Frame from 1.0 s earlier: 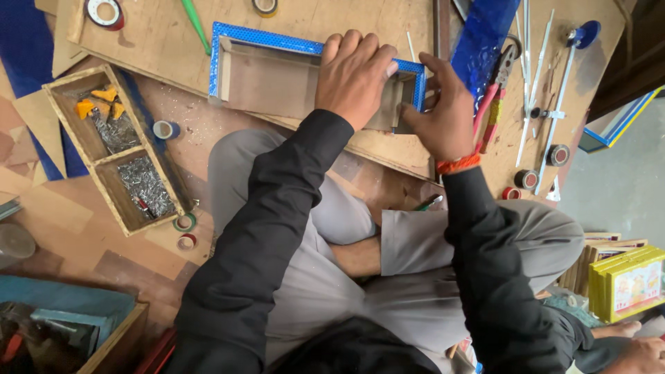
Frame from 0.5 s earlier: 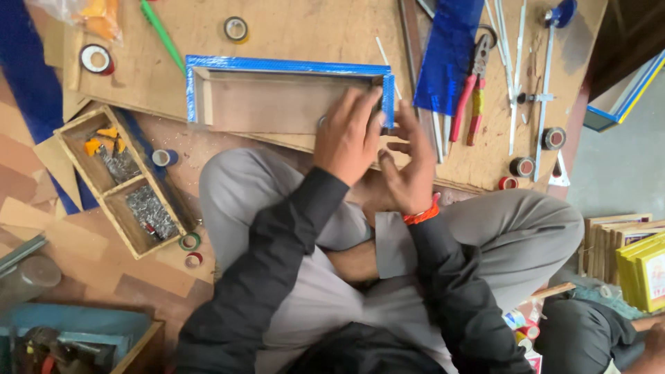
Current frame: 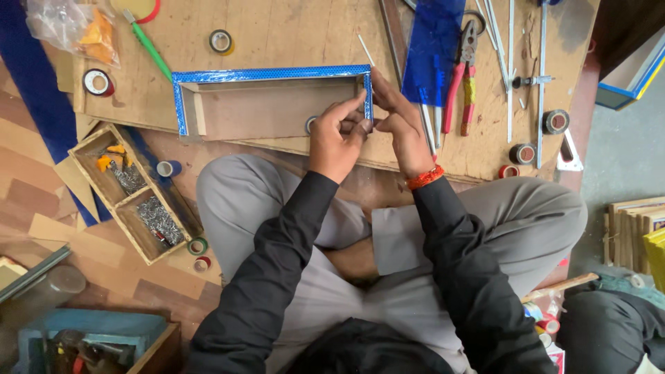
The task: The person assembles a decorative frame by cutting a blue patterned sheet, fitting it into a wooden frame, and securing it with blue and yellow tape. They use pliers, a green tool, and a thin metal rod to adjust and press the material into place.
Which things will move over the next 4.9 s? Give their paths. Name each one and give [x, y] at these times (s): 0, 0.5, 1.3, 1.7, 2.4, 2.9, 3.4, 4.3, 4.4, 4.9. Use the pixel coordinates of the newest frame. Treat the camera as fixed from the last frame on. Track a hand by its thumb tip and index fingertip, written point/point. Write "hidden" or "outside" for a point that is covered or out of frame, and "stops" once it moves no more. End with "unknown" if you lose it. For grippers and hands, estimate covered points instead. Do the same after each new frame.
rectangular frame with blue patterned panel: [272, 96] [272, 94] [280, 95] [274, 98] [265, 106] [270, 99] [270, 102] [316, 86] [314, 92] [326, 99]
blue tape roll: [312, 126] [312, 126] [312, 126] [312, 126] [312, 126] [312, 126] [316, 131] [143, 99] stops
yellow tape roll: [220, 42] [220, 42] [220, 42] [220, 42] [220, 42] [220, 42] [220, 42] [220, 42] [220, 40] [332, 186]
left hand: [367, 125]/[365, 92] [356, 115]/[357, 80] [247, 121]/[210, 65] [185, 95]/[162, 64] [180, 94]/[173, 70] [181, 94]/[174, 71] [326, 142]/[309, 120] [222, 63]/[210, 47] [227, 55]/[218, 44] [318, 204]/[327, 191]
right hand: [384, 128]/[372, 71] [382, 119]/[384, 86] [375, 108]/[368, 53] [353, 73]/[354, 63] [183, 85]/[186, 74] [343, 84]/[345, 75] [341, 86]/[337, 64] [348, 139]/[349, 147] [344, 145]/[343, 149] [358, 214]/[362, 177]

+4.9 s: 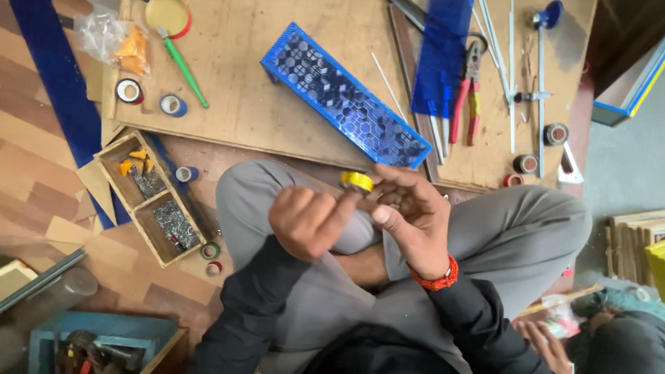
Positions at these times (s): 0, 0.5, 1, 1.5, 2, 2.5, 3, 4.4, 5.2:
rectangular frame with blue patterned panel: [346, 99] [346, 99] [346, 99] [346, 99] [346, 99] [348, 107] [348, 105] [328, 74] [335, 77]
yellow tape roll: [356, 182] [413, 233] [402, 234] [408, 193] [406, 177] [407, 179] [407, 183] [382, 175] [382, 175]
left hand: [342, 199]/[352, 186] [401, 253]/[405, 215] [390, 240]/[386, 230] [310, 116]/[304, 117] [273, 60]/[266, 62] [272, 60]/[264, 64] [287, 59]/[271, 48] [370, 152]/[342, 117] [323, 168]/[313, 146]
right hand: [379, 210]/[383, 175] [423, 232]/[420, 212] [411, 230]/[405, 211] [405, 206]/[414, 202] [415, 191]/[406, 178] [414, 191]/[408, 179] [407, 190]/[406, 176] [505, 120]/[511, 102] [409, 77]/[433, 45]

